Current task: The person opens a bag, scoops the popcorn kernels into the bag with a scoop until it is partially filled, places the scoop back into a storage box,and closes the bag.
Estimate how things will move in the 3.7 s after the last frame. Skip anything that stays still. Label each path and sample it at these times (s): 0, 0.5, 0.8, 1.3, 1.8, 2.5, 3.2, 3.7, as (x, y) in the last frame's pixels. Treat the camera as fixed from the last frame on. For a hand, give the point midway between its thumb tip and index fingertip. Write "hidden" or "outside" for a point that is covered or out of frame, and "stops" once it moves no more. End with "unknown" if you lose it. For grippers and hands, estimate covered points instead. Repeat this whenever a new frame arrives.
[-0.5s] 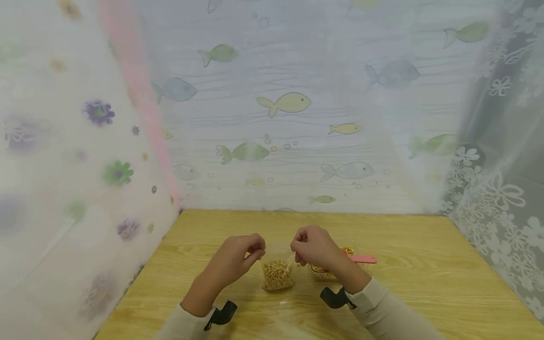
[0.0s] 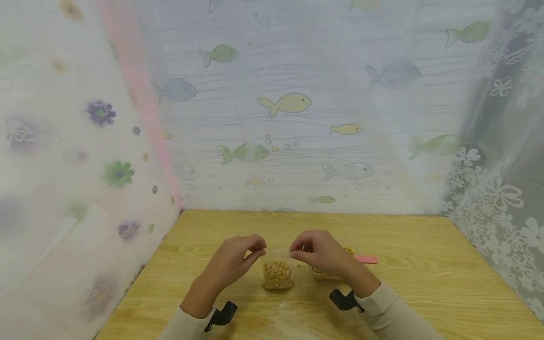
clear plastic bag of popcorn kernels: (277, 271) (277, 273) (276, 273) (275, 274) (276, 274) (276, 271) (273, 267) (271, 259)
left hand: (264, 252) (265, 257) (264, 258) (265, 259) (264, 257) (260, 254) (255, 250) (253, 243)
right hand: (287, 255) (281, 259) (270, 260) (269, 259) (270, 258) (287, 254) (289, 250) (286, 244)

